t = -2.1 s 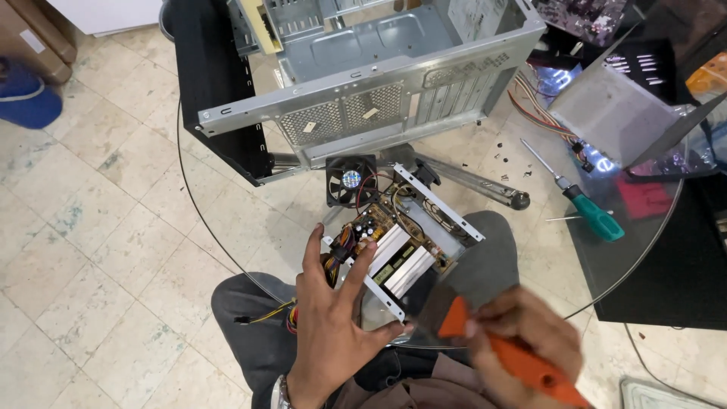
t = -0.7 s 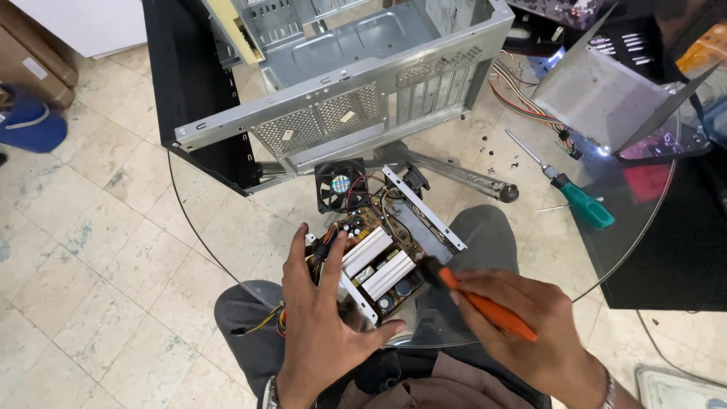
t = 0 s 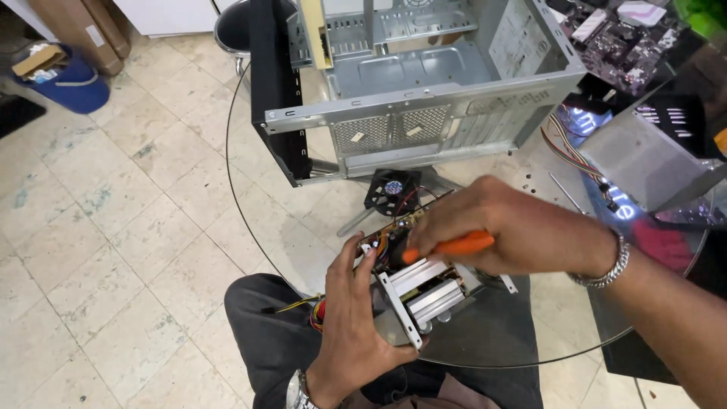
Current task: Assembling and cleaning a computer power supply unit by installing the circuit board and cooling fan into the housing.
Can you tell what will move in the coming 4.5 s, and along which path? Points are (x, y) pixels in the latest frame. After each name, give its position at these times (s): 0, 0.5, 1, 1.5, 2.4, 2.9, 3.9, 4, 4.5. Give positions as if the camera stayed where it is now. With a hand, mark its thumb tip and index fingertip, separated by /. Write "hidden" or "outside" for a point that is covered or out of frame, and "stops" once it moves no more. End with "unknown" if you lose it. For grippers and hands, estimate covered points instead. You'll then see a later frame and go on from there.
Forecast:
orange-handled paintbrush: (437, 248) (424, 236) (407, 192) (385, 192) (376, 206) (424, 251) (442, 230) (440, 233) (455, 247)
open power supply unit with cables: (426, 284) (423, 279) (427, 276) (420, 271) (429, 285) (414, 274) (423, 263) stops
left hand: (433, 327)/(373, 244) (428, 328)/(365, 236) (429, 329)/(363, 236) (408, 299)/(352, 239) (426, 327)/(360, 245) (422, 324)/(358, 241) (421, 322)/(359, 248) (418, 320)/(358, 248) (427, 331)/(359, 248)
right hand: (429, 254)/(413, 247) (412, 248)/(398, 239) (391, 214)/(376, 197) (369, 208)/(378, 205) (363, 220)/(368, 213) (435, 237)/(423, 232) (421, 229)/(429, 228) (419, 234)/(427, 235) (429, 247)/(437, 247)

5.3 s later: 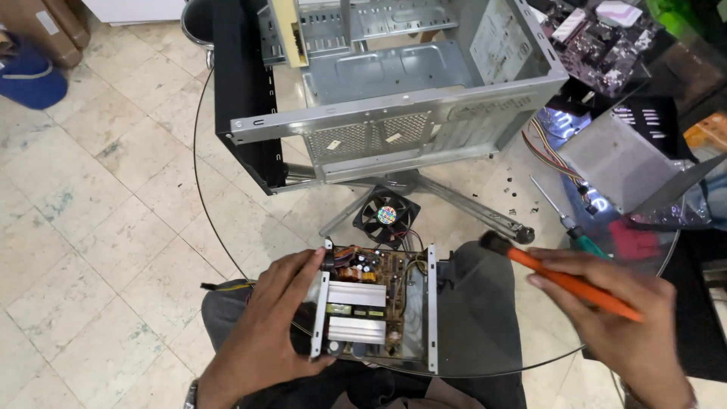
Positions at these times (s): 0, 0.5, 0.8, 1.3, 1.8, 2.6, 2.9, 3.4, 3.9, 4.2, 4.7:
orange-handled paintbrush: (551, 274) (493, 294) (485, 283) (485, 269) (476, 266) (479, 277) stops
black cooling fan: (386, 215) (386, 215) (386, 215) (411, 213) (401, 207) (385, 224) (380, 227) (376, 208) (405, 191) (391, 231) (394, 257)
left hand: (339, 364)/(320, 250) (351, 302)/(340, 236) (386, 248)/(397, 190) (377, 210)/(413, 191) (365, 204)/(394, 183) (359, 222)/(365, 202) (360, 210)/(359, 197) (342, 209)/(350, 188) (363, 197)/(406, 174) (354, 229)/(365, 168) (382, 275)/(391, 232)
right hand: (531, 286)/(540, 263) (495, 323)/(486, 299) (488, 328)/(481, 281) (480, 319)/(470, 267) (471, 306)/(463, 284) (405, 241)/(406, 248) (397, 232)/(392, 240) (391, 224)/(390, 232) (404, 217)/(399, 208) (385, 274)/(393, 249) (407, 296)/(405, 262)

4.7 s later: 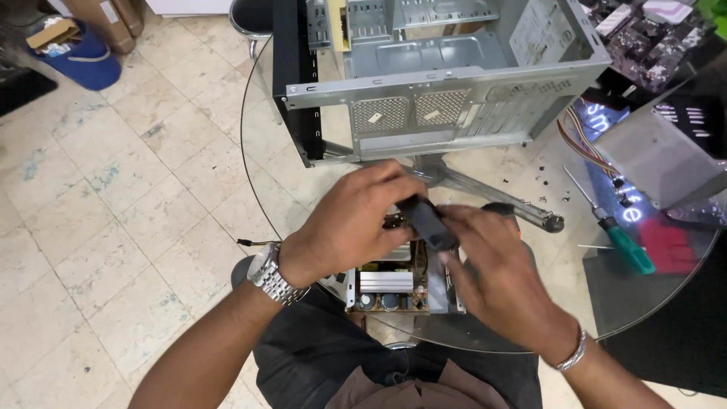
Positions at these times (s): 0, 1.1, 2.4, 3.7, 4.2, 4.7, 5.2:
open power supply unit with cables: (400, 278) (400, 278) (400, 278) (400, 278) (400, 256) (387, 271) (378, 266)
black cooling fan: (427, 223) (457, 200) (457, 194) (461, 188) (472, 179) (426, 265) (403, 281)
left hand: (416, 235)/(428, 194) (455, 219)/(429, 214) (429, 235)/(432, 231) (380, 204)/(380, 215) (394, 245)/(381, 237) (375, 257)/(358, 222) (364, 235)/(366, 211)
right hand: (439, 255)/(439, 223) (483, 231)/(490, 183) (478, 198)/(474, 180) (475, 198)/(473, 168) (488, 186)/(492, 157) (457, 252)/(426, 248) (432, 284)/(401, 264)

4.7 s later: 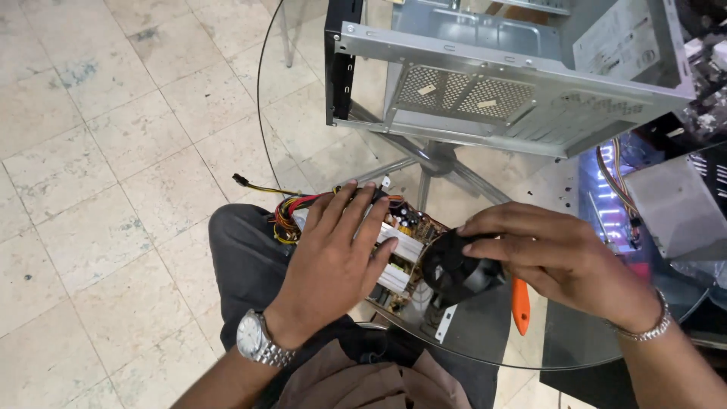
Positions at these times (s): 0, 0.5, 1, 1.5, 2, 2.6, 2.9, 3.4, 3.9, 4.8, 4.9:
open power supply unit with cables: (403, 259) (395, 248) (398, 226) (399, 226) (398, 221) (419, 252) (431, 265) (414, 213) (414, 196) (419, 199) (419, 200)
black cooling fan: (460, 267) (425, 276) (426, 272) (441, 277) (443, 273) (450, 274) (445, 269) (441, 236) (468, 238) (475, 236) (477, 236)
left hand: (398, 242)/(390, 201) (391, 215)/(400, 190) (400, 190)/(417, 169) (444, 316)/(427, 276) (435, 303)/(425, 274) (446, 324)/(439, 303) (423, 314)/(433, 299) (427, 273)/(434, 242) (466, 262)/(460, 231) (467, 260)/(468, 230) (469, 262)/(470, 232)
right hand: (498, 261)/(465, 249) (454, 285)/(429, 257) (440, 273)/(414, 257) (463, 276)/(436, 266) (479, 279)/(452, 255) (493, 273)/(470, 256) (486, 265)/(463, 254) (481, 233)/(463, 215) (508, 233)/(486, 218) (500, 232)/(487, 222) (501, 232)/(488, 223)

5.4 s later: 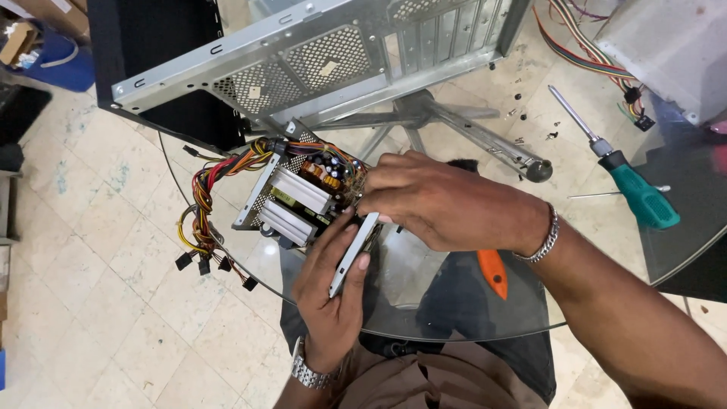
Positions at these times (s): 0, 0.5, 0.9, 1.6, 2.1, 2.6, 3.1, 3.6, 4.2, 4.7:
open power supply unit with cables: (309, 207) (316, 226) (303, 240) (308, 225) (290, 236) (276, 245) (290, 243) (288, 244) (280, 249) (276, 255)
black cooling fan: (346, 248) (341, 273) (331, 279) (339, 280) (328, 284) (324, 292) (348, 287) hidden hidden hidden
left hand: (363, 256)/(354, 228) (328, 264)/(320, 237) (311, 261)/(311, 232) (328, 266)/(318, 242) (312, 271)/(314, 241) (313, 287)/(316, 255) (341, 295)/(333, 265) (340, 297)/(336, 265) (335, 303)/(336, 269) (334, 305)/(334, 271)
right hand: (378, 219)/(362, 216) (377, 248)/(347, 217) (370, 269)/(361, 229) (557, 201)/(554, 197) (526, 171)/(524, 158) (373, 301)/(367, 289) (366, 279)/(369, 263) (358, 274)/(361, 259) (356, 283)/(354, 268) (370, 281)/(354, 272)

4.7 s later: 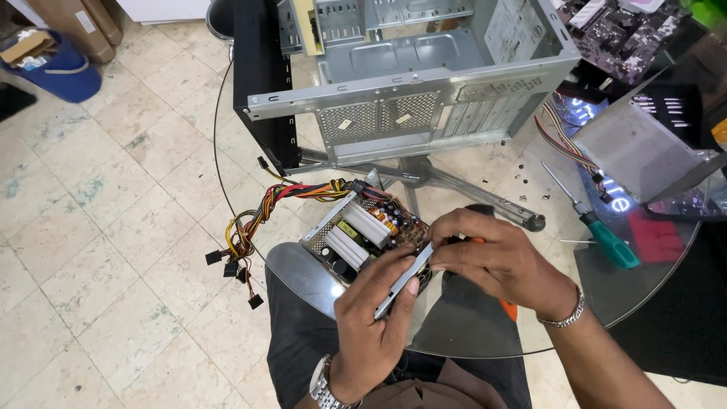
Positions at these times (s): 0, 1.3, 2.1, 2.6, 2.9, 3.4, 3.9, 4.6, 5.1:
green-handled screwdriver: (588, 219) (594, 218) (558, 340) (539, 331) (537, 332) (545, 369) (543, 362) (526, 351) (526, 351)
left hand: (414, 283)/(415, 256) (414, 283)/(419, 264) (412, 281)/(417, 263) (412, 276)/(415, 259) (412, 275)/(414, 258) (423, 269)/(420, 260) (421, 268)/(417, 262) (427, 279)/(419, 271) (427, 284)/(417, 277)
right hand: (444, 266)/(430, 260) (594, 239)/(617, 214) (579, 364)/(580, 330) (551, 357)/(548, 324) (552, 364)/(552, 327) outside/(562, 375) outside/(550, 350) (525, 367)/(529, 343) (515, 373)/(532, 349)

